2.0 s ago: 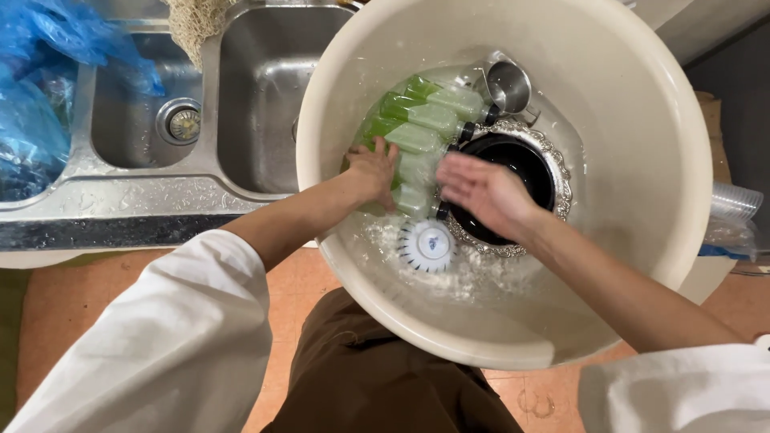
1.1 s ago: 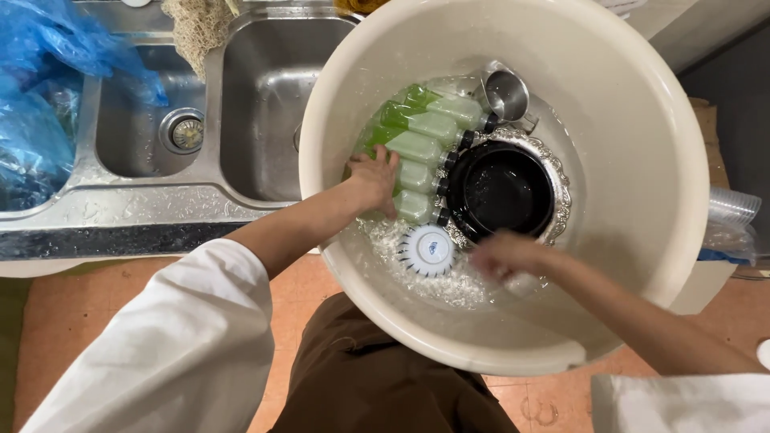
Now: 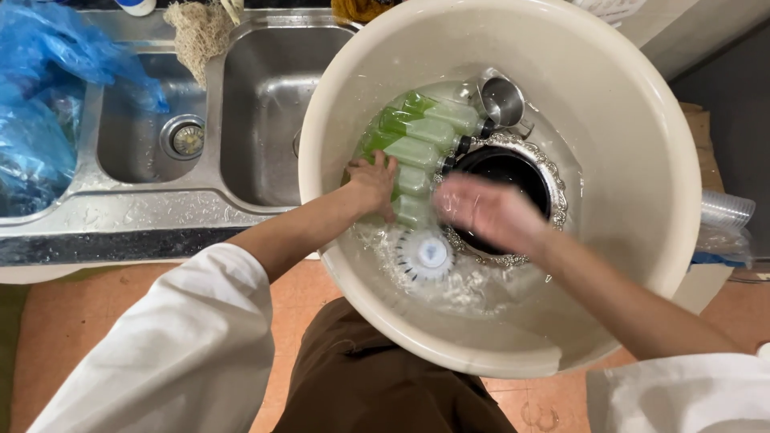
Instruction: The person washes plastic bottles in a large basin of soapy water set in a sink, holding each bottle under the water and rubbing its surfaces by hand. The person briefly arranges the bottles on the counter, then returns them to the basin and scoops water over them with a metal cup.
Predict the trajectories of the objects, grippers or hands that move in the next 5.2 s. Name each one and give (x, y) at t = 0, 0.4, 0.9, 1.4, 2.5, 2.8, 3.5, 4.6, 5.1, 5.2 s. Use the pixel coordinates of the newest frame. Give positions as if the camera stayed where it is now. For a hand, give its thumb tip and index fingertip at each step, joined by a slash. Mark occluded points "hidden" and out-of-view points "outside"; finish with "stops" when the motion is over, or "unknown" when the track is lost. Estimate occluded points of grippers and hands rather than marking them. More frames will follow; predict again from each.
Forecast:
right hand: (473, 189)/(453, 184) (472, 289)/(483, 294) (476, 255)/(470, 253) (481, 186)/(464, 183) (458, 250)/(442, 251) (471, 240)/(463, 236) (494, 278)/(495, 276) (483, 196)/(473, 173) (461, 250)/(442, 237) (468, 208)/(447, 181)

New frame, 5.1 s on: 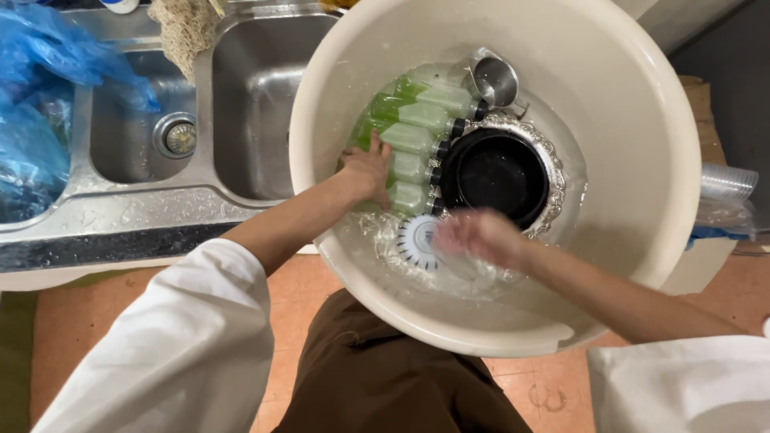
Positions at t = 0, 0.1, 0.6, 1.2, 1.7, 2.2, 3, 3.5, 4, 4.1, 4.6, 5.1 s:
right hand: (458, 238)/(439, 226) (463, 195)/(442, 168) (460, 221)/(445, 208) (455, 245)/(441, 244) (476, 282)/(481, 285) (487, 267)/(491, 274) (482, 268)/(466, 258) (494, 272)/(501, 270) (488, 266)/(497, 272) (499, 267)/(492, 263) (466, 216)/(453, 201) (480, 269)/(463, 253)

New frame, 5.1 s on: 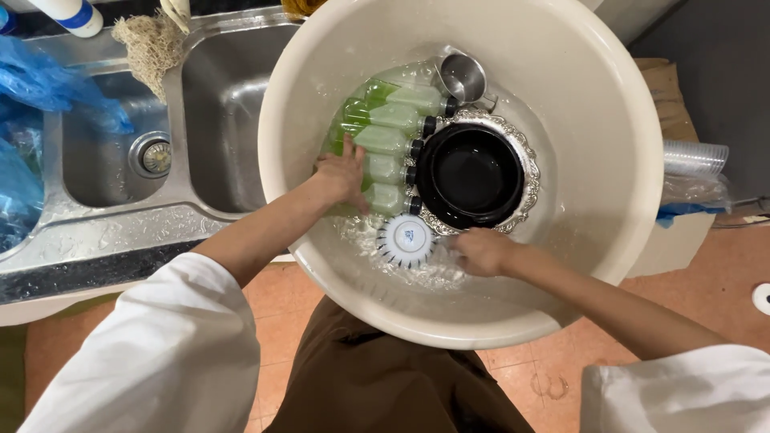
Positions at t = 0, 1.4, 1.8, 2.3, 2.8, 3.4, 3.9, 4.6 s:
left hand: (366, 216)/(358, 146) (366, 218)/(355, 148) (366, 219)/(357, 150) (362, 218)/(356, 147) (365, 217)/(357, 146) (364, 217)/(356, 144) (376, 200)/(375, 172) (78, 395)/(37, 405)
right hand: (463, 260)/(446, 247) (521, 91)/(514, 93) (455, 135)/(451, 148) (441, 229)/(428, 226) (475, 271)/(481, 280) (469, 213)/(454, 204) (459, 208)/(453, 203) (118, 404)/(120, 376)

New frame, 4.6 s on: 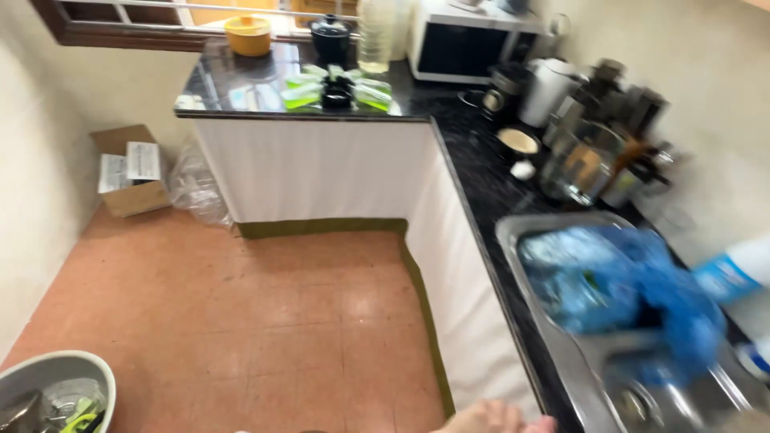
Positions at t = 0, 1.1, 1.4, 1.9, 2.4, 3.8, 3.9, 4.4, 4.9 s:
plastic bottle of green liquid with black cap: (316, 73) (316, 73) (316, 73) (342, 88) (343, 84) (404, 115) (413, 133) (451, 241) (542, 401)
left hand: (510, 423)/(523, 412) (316, 94)/(314, 90) (327, 62)/(335, 51) (330, 76)/(347, 69) (330, 71)/(343, 65) (397, 95)/(417, 95) (407, 112)/(428, 112) (453, 208)/(477, 222) (553, 354)/(590, 387)
right hand: (473, 430)/(480, 415) (380, 167)/(386, 168) (379, 162)/(388, 166) (367, 146)/(377, 153) (362, 122)/(371, 130) (368, 201)/(380, 216) (360, 226)/(372, 243) (308, 317)/(309, 345) outside

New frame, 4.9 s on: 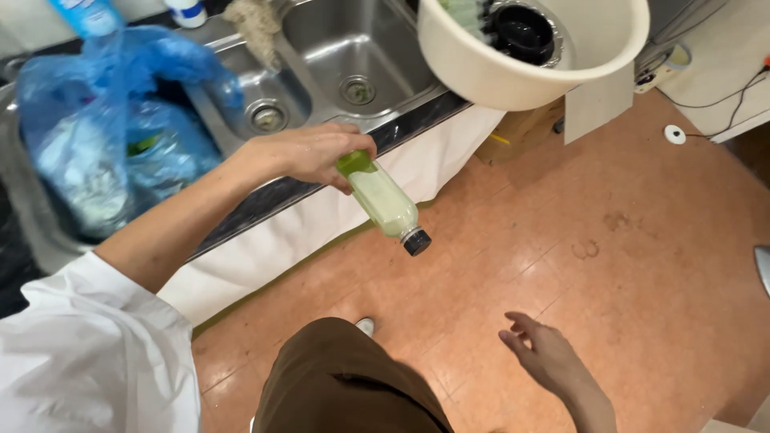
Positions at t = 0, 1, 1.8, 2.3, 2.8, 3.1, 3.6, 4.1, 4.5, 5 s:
plastic bottle of green liquid with black cap: (380, 198) outside outside outside outside outside outside outside outside outside
left hand: (347, 195)/(368, 162) (475, 6)/outside outside outside outside outside (473, 16)/outside (467, 23)/(459, 6) (470, 22)/(457, 6) (469, 18)/(456, 0)
right hand: (504, 331)/(510, 314) (583, 4)/(571, 3) (499, 2)/outside outside outside outside outside outside outside outside

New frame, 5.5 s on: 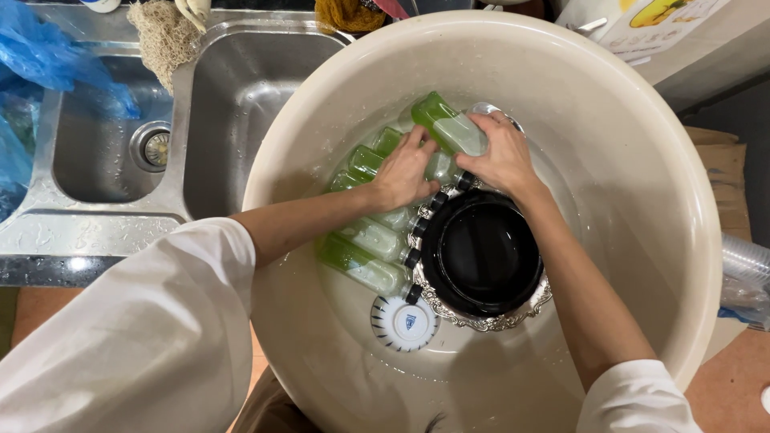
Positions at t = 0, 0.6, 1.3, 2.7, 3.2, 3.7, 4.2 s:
plastic bottle of green liquid with black cap: (451, 129) (458, 132) (471, 173) (436, 185) stops
metal cup with handle: (498, 117) (498, 117) (498, 117) (493, 141) (520, 138) (524, 250) (519, 253)
left hand: (435, 188)/(435, 145) (439, 170)/(429, 150) (431, 108)/(425, 110) (424, 146)/(433, 148) stops
right hand: (462, 160)/(470, 117) (468, 163)/(477, 119) (479, 208)/(486, 160) (511, 175)/(519, 174) (546, 172)/(556, 183) (555, 288)/(559, 299) (544, 288)/(554, 297)

